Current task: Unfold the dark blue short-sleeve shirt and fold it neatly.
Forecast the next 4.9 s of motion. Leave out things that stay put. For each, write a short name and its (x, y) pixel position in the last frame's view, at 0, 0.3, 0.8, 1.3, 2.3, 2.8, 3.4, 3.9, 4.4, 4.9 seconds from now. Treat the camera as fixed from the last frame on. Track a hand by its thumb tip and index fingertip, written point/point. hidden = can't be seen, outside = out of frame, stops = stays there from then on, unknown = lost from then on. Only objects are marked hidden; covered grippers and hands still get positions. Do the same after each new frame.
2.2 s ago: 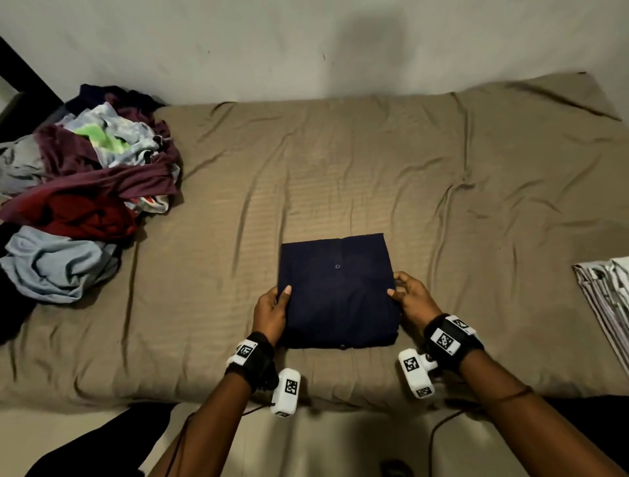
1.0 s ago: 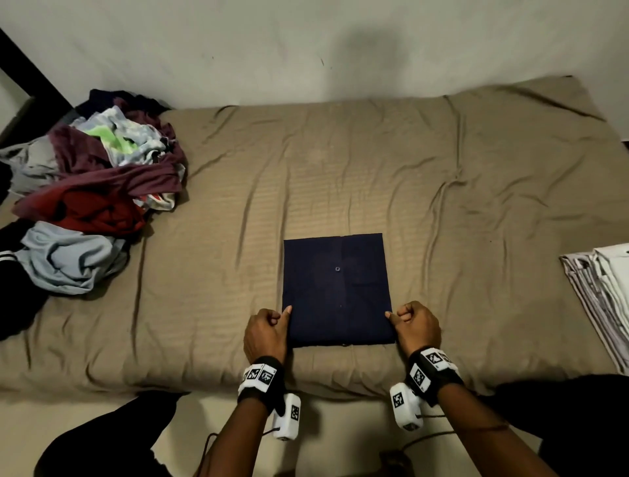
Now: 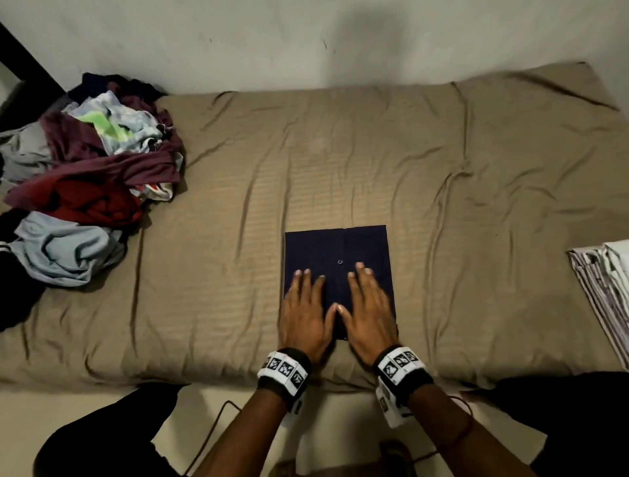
dark blue short-sleeve shirt: (338, 283) (338, 285) (338, 279) (358, 316) (350, 315) stops
left hand: (328, 306)/(318, 281) (332, 326)/(305, 289) (284, 333)/(302, 299) (288, 260)/(291, 270) (308, 342)/(294, 334) (363, 370)/(357, 344) (333, 353)/(327, 321) (328, 347)/(317, 359) (307, 303)/(300, 321) (306, 294)/(311, 295)
right hand: (344, 305)/(354, 276) (341, 332)/(365, 291) (394, 322)/(370, 298) (409, 243)/(401, 250) (407, 328)/(416, 320) (371, 313)/(378, 309) (380, 361)/(380, 348) (387, 318)/(403, 334) (384, 300)/(392, 304) (391, 304)/(385, 297)

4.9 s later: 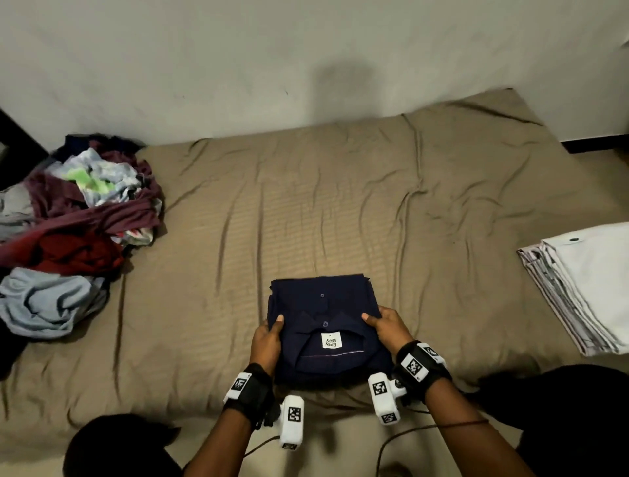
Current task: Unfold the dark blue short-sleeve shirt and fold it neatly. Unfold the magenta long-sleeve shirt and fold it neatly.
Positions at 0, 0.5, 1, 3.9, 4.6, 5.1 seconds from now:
dark blue short-sleeve shirt: (325, 328) outside outside hidden hidden hidden
magenta long-sleeve shirt: (81, 216) hidden hidden hidden (223, 259) (221, 264)
red garment: (69, 253) hidden hidden hidden (113, 319) (103, 321)
left hand: (283, 316)/(288, 317) (509, 244)/(504, 238) outside/(607, 284) unknown
right hand: (363, 317)/(358, 311) outside outside unknown

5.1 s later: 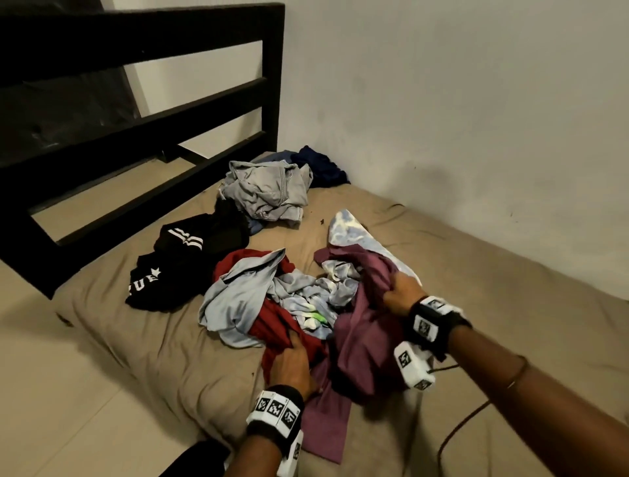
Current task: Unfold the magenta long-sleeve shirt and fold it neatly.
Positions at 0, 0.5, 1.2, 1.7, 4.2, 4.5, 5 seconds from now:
magenta long-sleeve shirt: (366, 329) hidden hidden outside hidden hidden hidden
blue and white tie-dye sweatshirt: (319, 290) (319, 290) (319, 290) (400, 418) hidden (237, 235) (237, 235)
red garment: (280, 329) hidden hidden (271, 259) stops

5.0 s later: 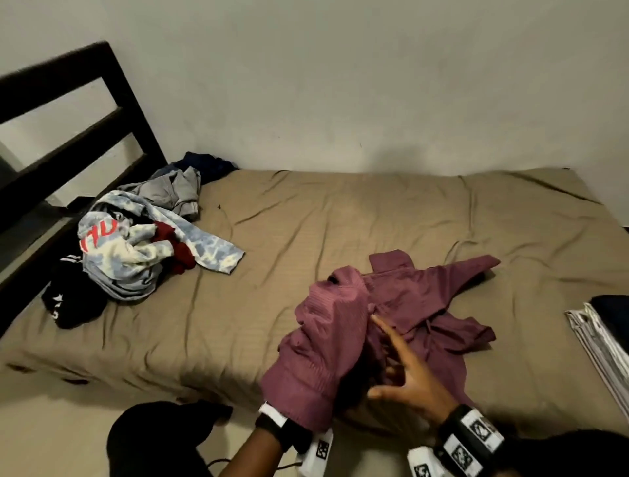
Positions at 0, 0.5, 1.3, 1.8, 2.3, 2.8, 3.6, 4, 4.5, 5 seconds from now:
magenta long-sleeve shirt: hidden (359, 267) (358, 366) (349, 278) (370, 327) (364, 321) (351, 167) (396, 234) (394, 241) (384, 298)
right hand: (365, 394)/(372, 318) (414, 233)/(411, 255) (372, 352)/(391, 329) (445, 167)/(426, 170) (376, 266)/(375, 260) (390, 260)/(405, 234) outside (413, 21)/(419, 41) (489, 48)/(485, 58) (475, 271)/(480, 270)

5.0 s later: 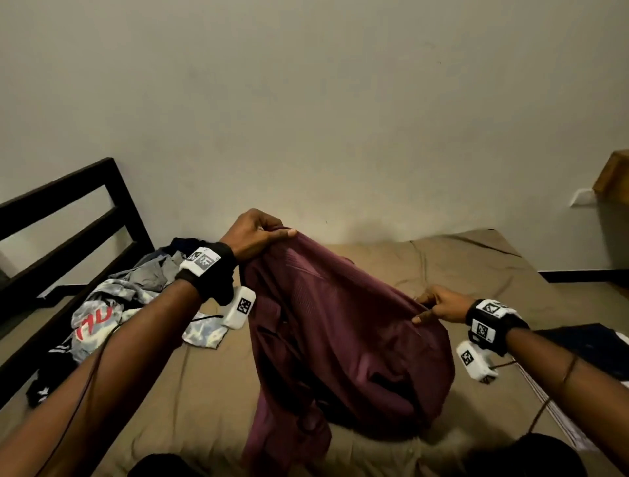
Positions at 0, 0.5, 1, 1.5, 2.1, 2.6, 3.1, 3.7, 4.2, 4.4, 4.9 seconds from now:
magenta long-sleeve shirt: (344, 349) (338, 290) (359, 277) (358, 302) (349, 352) (349, 361) (349, 354) (348, 358) (341, 347) (340, 348) (341, 355)
left hand: (296, 232)/(267, 244) (261, 207)/(243, 205) (229, 111)/(229, 149) (256, 171)/(276, 173) (284, 331)/(272, 326) (290, 380)/(286, 389) (287, 381)/(301, 387) (288, 399)/(284, 402) (200, 359)/(200, 353) (186, 377)/(177, 377) (288, 395)/(289, 402)
right hand: (411, 321)/(416, 320) (452, 182)/(448, 188) (517, 116)/(498, 126) (454, 149)/(440, 157) (412, 336)/(413, 327) (404, 380)/(416, 375) (413, 363)/(403, 365) (427, 381)/(425, 382) (478, 320)/(479, 314) (483, 331)/(472, 324) (404, 395)/(410, 402)

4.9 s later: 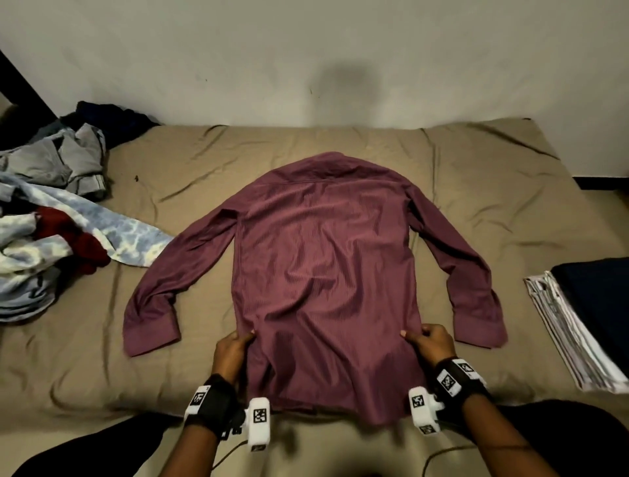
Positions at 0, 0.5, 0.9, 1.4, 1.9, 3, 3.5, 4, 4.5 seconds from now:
magenta long-sleeve shirt: (326, 285) (330, 287) (331, 286) (334, 292) (331, 291) (328, 300) stops
left hand: (256, 335)/(258, 342) (251, 360)/(251, 366) (242, 356)/(253, 364) (253, 387)/(252, 380) (242, 378)/(213, 377) (235, 381)/(226, 392) (233, 372)/(221, 394) (224, 383)/(227, 377) (215, 406)/(218, 401)
right hand: (400, 332)/(406, 338) (425, 348)/(425, 355) (447, 336)/(438, 337) (435, 373)/(435, 360) (441, 374)/(444, 376) (435, 402)/(435, 382) (450, 389)/(454, 387) (485, 408)/(487, 401) (454, 414)/(457, 414)

